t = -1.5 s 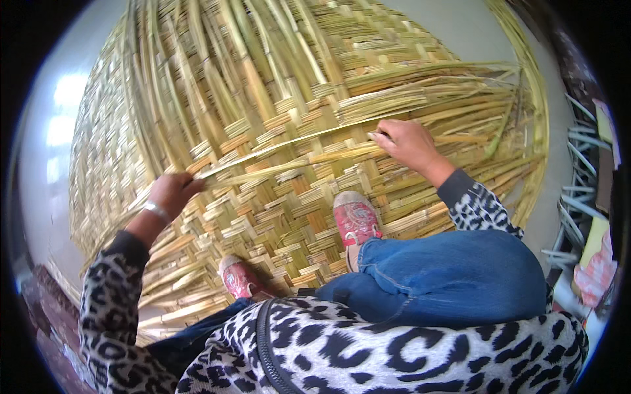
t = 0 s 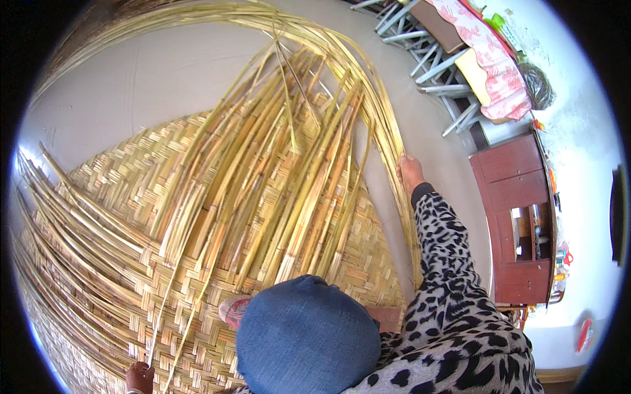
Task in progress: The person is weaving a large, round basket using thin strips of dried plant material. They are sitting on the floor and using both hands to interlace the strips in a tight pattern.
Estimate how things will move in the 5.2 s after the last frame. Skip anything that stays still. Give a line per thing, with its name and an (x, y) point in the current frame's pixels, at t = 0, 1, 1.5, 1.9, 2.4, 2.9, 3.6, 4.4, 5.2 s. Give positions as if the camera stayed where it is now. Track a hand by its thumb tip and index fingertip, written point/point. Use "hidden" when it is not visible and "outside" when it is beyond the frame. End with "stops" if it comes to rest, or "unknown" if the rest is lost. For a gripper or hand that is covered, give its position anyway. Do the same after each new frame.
long flat reed strip: (380, 108) outside outside outside outside outside (112, 345) (123, 353) (94, 365)
thin pale reed strip: (165, 300) (169, 326) stops
right hand: (400, 155)/(397, 164) (207, 322)/(202, 318) (206, 332)/(198, 338) (204, 249)/(197, 252) (231, 218)/(229, 217) (218, 208)/(209, 209) (213, 189)/(193, 193) (213, 187)/(207, 181) (95, 308)/(90, 298)

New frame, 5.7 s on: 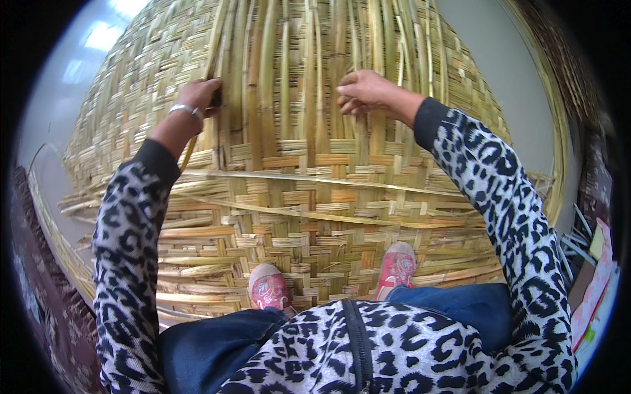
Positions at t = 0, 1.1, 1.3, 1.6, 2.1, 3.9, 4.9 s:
long flat reed strip: (210, 74) (211, 71) (210, 76) (206, 67) (227, 64) (248, 70) (297, 50)
left hand: (218, 80)/(220, 86) (219, 79)/(224, 85) (219, 80)/(226, 84) (214, 67)/(224, 74) (237, 63)/(246, 74) (254, 92)/(259, 94) (210, 92)/(205, 107)
right hand: (337, 89)/(338, 89) (325, 72)/(330, 74) (329, 51)/(322, 58) (352, 10)/(308, 24) (302, 40)/(289, 59) (278, 39)/(274, 41) (460, 13)/(462, 19)

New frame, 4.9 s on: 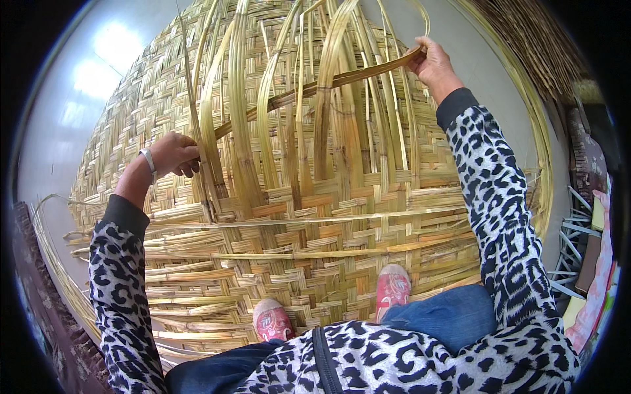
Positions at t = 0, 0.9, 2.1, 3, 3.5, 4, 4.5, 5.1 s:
long flat reed strip: (271, 103) (281, 146) (282, 163) (283, 168) (284, 177) (323, 170) (371, 164) (322, 147)
left hand: (201, 148)/(199, 161) (195, 165)/(185, 172) (197, 175)/(188, 182) (202, 181)/(189, 186) (202, 190)/(189, 195) (232, 175)/(226, 163) (375, 175)/(358, 165) (336, 134)/(319, 134)
right hand: (412, 35)/(415, 41) (407, 151)/(402, 157) (371, 149)/(386, 150) (354, 159)/(368, 161) (356, 165)/(369, 164) (368, 170)/(382, 165) (415, 170)/(416, 161) (388, 128)/(387, 125)

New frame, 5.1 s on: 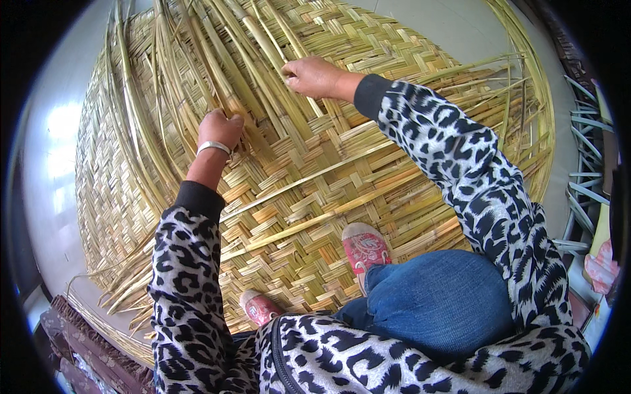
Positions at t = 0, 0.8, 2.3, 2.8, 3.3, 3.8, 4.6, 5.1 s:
long flat reed strip: (235, 133) (216, 117) (212, 120) (209, 112) (207, 100) (213, 98) (212, 79) (245, 103)
left hand: (240, 114)/(229, 121) (226, 100)/(233, 102) (229, 104)/(245, 104) (232, 105)/(249, 103) (231, 111)/(256, 103) (237, 113)/(259, 109) (236, 109)/(257, 105) (234, 102)/(247, 109)
right hand: (286, 80)/(289, 75) (278, 66)/(286, 67) (253, 38)/(240, 70) (216, 25)/(203, 34) (213, 49)/(220, 30) (227, 26)/(231, 11) (246, 11)/outside (321, 18)/(325, 21)

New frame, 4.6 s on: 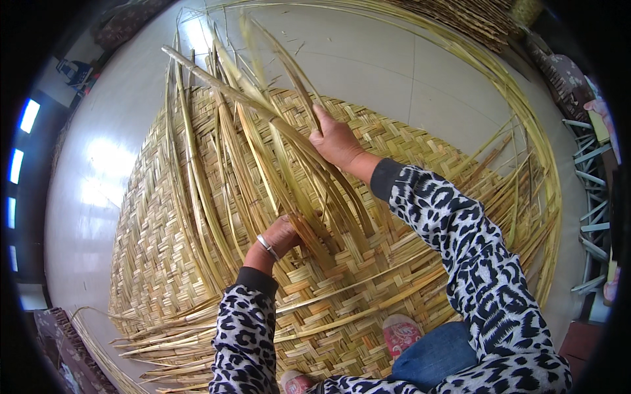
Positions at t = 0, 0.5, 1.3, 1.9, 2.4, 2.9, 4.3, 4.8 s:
long flat reed strip: (320, 207) (339, 226) (349, 244) (351, 245) (351, 251) (361, 252) stops
left hand: (307, 219)/(318, 214) (301, 211)/(308, 216) (300, 227)/(287, 216) (320, 260)/(304, 242) (321, 263)/(306, 245) (318, 262)/(303, 244) (322, 277)/(309, 256) (257, 341)/(248, 328)
right hand: (315, 130)/(317, 103) (372, 144)/(373, 146) (388, 194)/(394, 189) (379, 203)/(390, 197) (380, 206)/(393, 201) (369, 194)/(370, 185) (347, 229)/(344, 227) (344, 254)/(331, 245)

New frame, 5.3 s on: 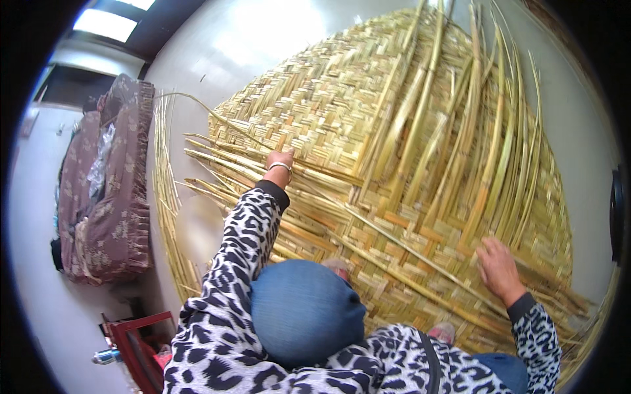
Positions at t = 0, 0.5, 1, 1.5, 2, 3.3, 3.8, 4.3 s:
long flat reed strip: (320, 169) (274, 160) (286, 159) (265, 153) (184, 148) (171, 103) (203, 76) hidden
short reed piece: hidden hidden hidden hidden hidden hidden outside (388, 143)
left hand: (292, 151)/(283, 157) (234, 137)/(238, 142) (253, 136)/(255, 143) (224, 128)/(227, 131) (123, 138)/(128, 133) (133, 66)/(146, 65) (200, 2)/(212, 4) (376, 97)/(359, 104)
right hand: (482, 265)/(481, 249) (451, 209)/(448, 201) (428, 251)/(429, 241) (430, 250)/(429, 239) (411, 225)/(411, 212) unknown

